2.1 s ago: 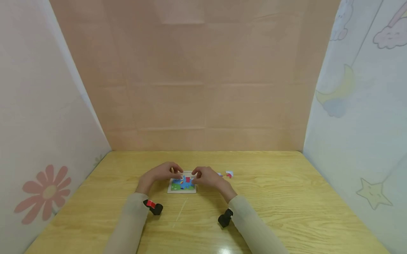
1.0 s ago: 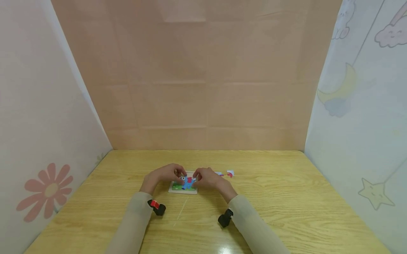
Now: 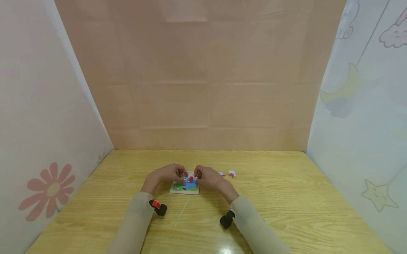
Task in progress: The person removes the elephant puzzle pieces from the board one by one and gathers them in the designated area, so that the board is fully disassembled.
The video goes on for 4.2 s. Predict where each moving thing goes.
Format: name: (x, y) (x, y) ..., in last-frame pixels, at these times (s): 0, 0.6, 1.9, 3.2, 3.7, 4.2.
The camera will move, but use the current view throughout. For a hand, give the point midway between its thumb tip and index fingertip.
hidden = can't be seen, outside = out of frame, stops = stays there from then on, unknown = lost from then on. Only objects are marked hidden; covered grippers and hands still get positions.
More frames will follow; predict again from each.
red and blue elephant ear puzzle piece: (193, 180) (193, 178) (193, 180) (194, 180) (196, 175) (202, 173)
right hand: (198, 181) (198, 180) (198, 181) (198, 182) (200, 178) (206, 176)

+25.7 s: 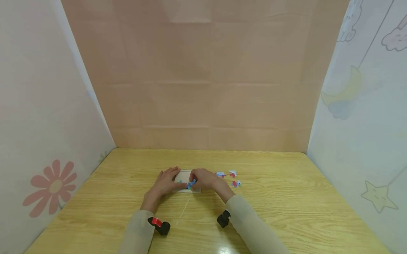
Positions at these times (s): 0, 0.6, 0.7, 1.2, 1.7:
blue and green corner puzzle piece: (194, 183) (199, 182) (202, 181) (210, 183) (221, 185)
right hand: (194, 188) (201, 183) (203, 183) (213, 184) (223, 185)

